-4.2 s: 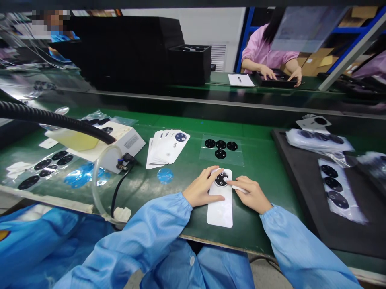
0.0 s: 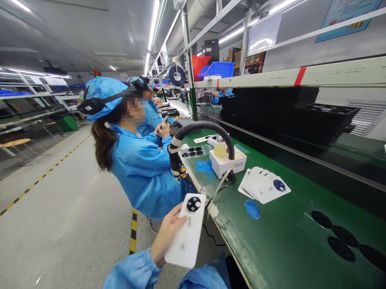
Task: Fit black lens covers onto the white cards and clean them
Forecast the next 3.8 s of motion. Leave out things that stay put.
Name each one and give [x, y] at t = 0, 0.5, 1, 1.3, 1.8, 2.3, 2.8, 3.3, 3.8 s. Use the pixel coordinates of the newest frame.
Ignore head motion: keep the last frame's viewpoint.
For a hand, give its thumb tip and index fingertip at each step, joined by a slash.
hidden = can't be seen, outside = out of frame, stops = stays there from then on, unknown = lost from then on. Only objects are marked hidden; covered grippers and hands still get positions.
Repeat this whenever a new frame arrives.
white phone back card: [187, 230] [311, 268] outside outside outside outside stops
left hand: [192, 217]/[190, 204] outside/[304, 248] outside/[315, 261] outside/[344, 272] outside/[368, 283] outside/[362, 277] outside/[362, 274] outside/[360, 276] outside/[360, 279]

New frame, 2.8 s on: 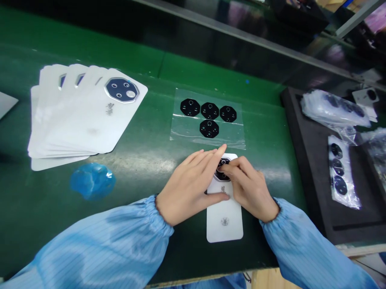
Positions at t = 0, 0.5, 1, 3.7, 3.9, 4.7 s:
white phone back card: [224, 197] [225, 194] [225, 192] [225, 185] [224, 186] [224, 193]
white cleaning wipe: [247, 179] [243, 182] [227, 177] [234, 183] [231, 180] [246, 180]
right hand: [232, 172]/[220, 170] [237, 179]/[230, 172] [237, 184]/[224, 180] [248, 187]/[232, 184] [243, 186]/[231, 180] [244, 174]/[232, 170]

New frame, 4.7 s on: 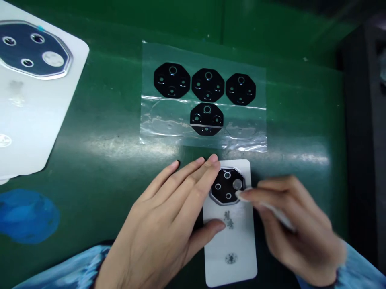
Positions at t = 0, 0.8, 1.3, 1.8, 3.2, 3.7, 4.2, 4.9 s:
white cleaning wipe: [265, 208] [256, 223] [251, 233] stops
black octagonal lens cover: [207, 119] [207, 119] [207, 119] [207, 119] [198, 111] [218, 179] [236, 196] [236, 193]
left hand: [218, 217]/[219, 165] [221, 219]/[220, 164] [213, 221]/[222, 162] [222, 132]/[194, 107] [217, 135]/[199, 77] [216, 192]/[240, 154] [229, 212]/[249, 172] [232, 210]/[248, 170]
right hand: [263, 199]/[243, 194] [243, 194]/[222, 188] [261, 265]/[235, 254] [262, 165]/[254, 144] [270, 198]/[260, 166] [269, 201]/[259, 188] [260, 205]/[258, 179] [254, 206]/[248, 179]

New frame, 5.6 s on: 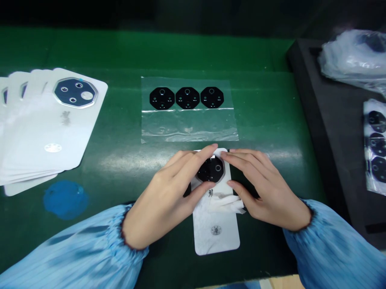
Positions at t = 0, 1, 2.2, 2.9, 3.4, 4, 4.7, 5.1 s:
left hand: [212, 183]/[215, 147] [210, 181]/[218, 146] [210, 180]/[218, 141] [209, 180]/[220, 142] [210, 181]/[221, 143] [211, 192]/[209, 147] [212, 195]/[201, 146] [212, 195]/[200, 144]
right hand: [230, 181]/[221, 158] [230, 180]/[221, 158] [235, 181]/[216, 175] [230, 181]/[223, 158] [230, 180]/[221, 158] [231, 180]/[215, 166] [227, 176]/[199, 170] [227, 194]/[206, 175]

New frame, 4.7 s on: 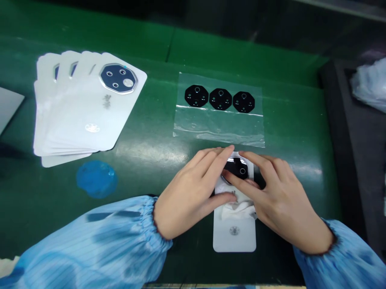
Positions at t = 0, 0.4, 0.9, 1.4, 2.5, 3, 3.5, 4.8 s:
white phone back card: [234, 201] [235, 201] [234, 208] [228, 203] [227, 211] stops
white cleaning wipe: [238, 211] [238, 211] [278, 181] [264, 214] [267, 219] stops
black octagonal lens cover: [235, 169] [233, 172] [230, 173] [224, 173] [225, 181] [225, 182] stops
left hand: [236, 197]/[233, 148] [236, 197]/[234, 146] [232, 195]/[233, 147] [242, 195]/[223, 147] [211, 171]/[226, 152] [208, 168]/[225, 154] stops
right hand: [251, 181]/[226, 170] [255, 199]/[237, 176] [282, 173]/[279, 167] [237, 214]/[254, 223] [234, 223]/[253, 233] [235, 224]/[250, 233] [235, 224]/[249, 232] [236, 223]/[248, 230]

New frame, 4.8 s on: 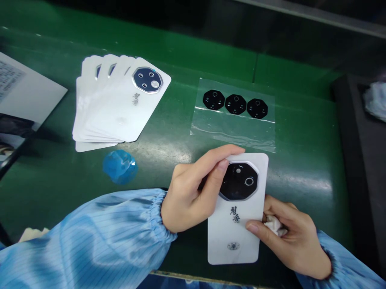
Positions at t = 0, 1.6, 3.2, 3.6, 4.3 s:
white cleaning wipe: [275, 226] hidden [251, 191] [240, 171] hidden
white phone back card: [134, 101] [134, 101] [131, 101] [126, 85] [140, 195]

